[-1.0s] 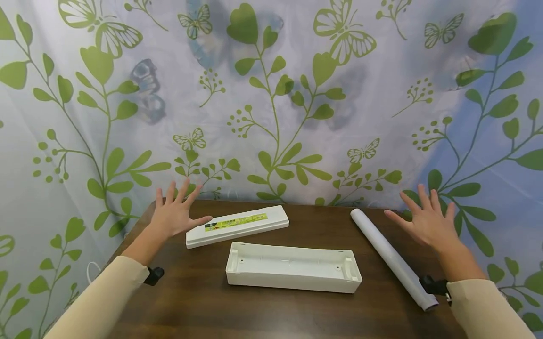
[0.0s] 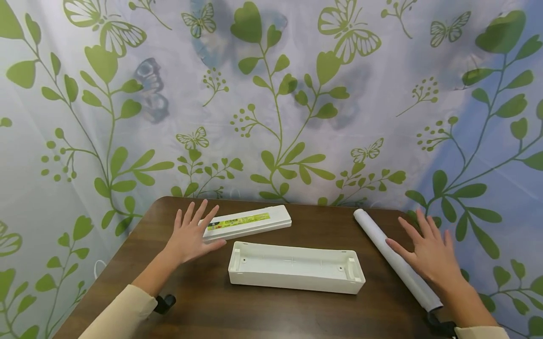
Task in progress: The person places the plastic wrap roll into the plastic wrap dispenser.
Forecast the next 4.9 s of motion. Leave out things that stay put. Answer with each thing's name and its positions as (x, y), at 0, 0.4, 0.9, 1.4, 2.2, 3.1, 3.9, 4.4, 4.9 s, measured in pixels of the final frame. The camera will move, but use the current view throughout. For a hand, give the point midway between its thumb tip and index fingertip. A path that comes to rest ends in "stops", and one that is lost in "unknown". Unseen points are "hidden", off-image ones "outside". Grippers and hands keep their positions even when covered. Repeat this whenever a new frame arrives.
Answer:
right hand: (401, 230) (401, 238) (403, 244) (406, 250) (404, 264) (409, 266) stops

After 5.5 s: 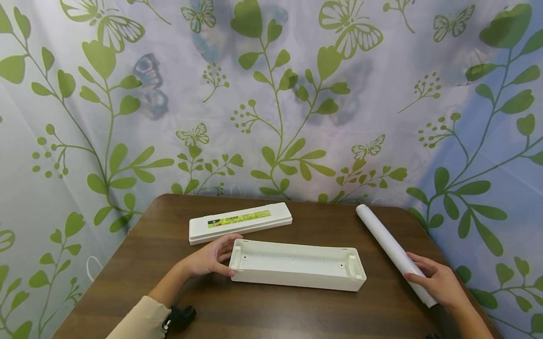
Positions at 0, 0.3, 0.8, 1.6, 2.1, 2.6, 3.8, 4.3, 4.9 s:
white plastic wrap roll: (395, 253) (396, 251) (392, 248) (383, 247) (373, 246) (359, 245) (331, 247) (324, 246) (317, 244)
right hand: (411, 266) (412, 264) (409, 261) (402, 259) (393, 259) (380, 260) (356, 258) (350, 255) (347, 252)

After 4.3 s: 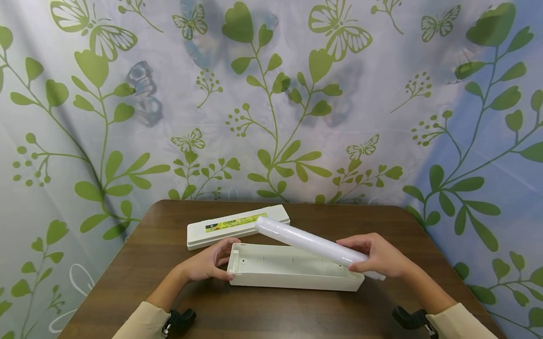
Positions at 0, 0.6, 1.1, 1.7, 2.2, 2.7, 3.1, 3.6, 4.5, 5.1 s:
white plastic wrap roll: (321, 247) (314, 245) (306, 247) (299, 255) (296, 258) (296, 259) (297, 261) stops
right hand: (347, 256) (343, 252) (336, 253) (330, 258) (327, 261) stops

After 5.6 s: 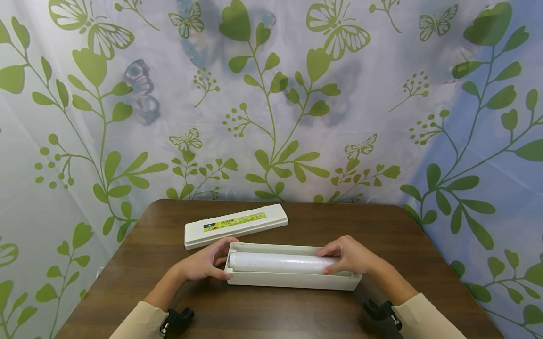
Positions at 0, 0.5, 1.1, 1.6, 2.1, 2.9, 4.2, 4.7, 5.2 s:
left hand: (239, 260) (238, 260) (239, 260) (239, 260) (238, 260) (238, 259) (232, 253) (225, 245) (212, 240)
right hand: (323, 266) (328, 259) (335, 251) (350, 253) (357, 251) (359, 259) (355, 264) stops

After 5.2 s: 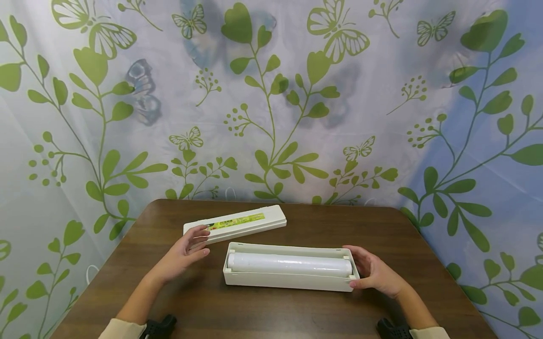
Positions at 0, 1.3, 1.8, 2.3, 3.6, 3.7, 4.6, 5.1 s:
left hand: (211, 240) (190, 230) (191, 229) (192, 232) (195, 234) stops

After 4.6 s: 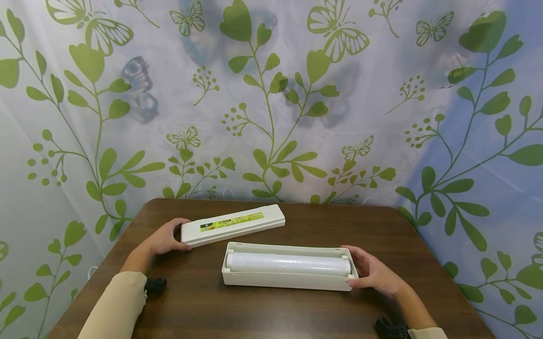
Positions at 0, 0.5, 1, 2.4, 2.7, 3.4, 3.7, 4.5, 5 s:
white dispenser lid with yellow-green label: (233, 224) (233, 225) (234, 226) (235, 222) (236, 221) (239, 221) (241, 221) (255, 232) (264, 238)
left hand: (194, 235) (194, 236) (194, 237) (195, 236) (194, 235) (195, 234) (195, 235) (205, 242) (210, 246)
right hand: (349, 265) (349, 265) (349, 265) (349, 265) (349, 264) (349, 261) (348, 255) (349, 245) (345, 245)

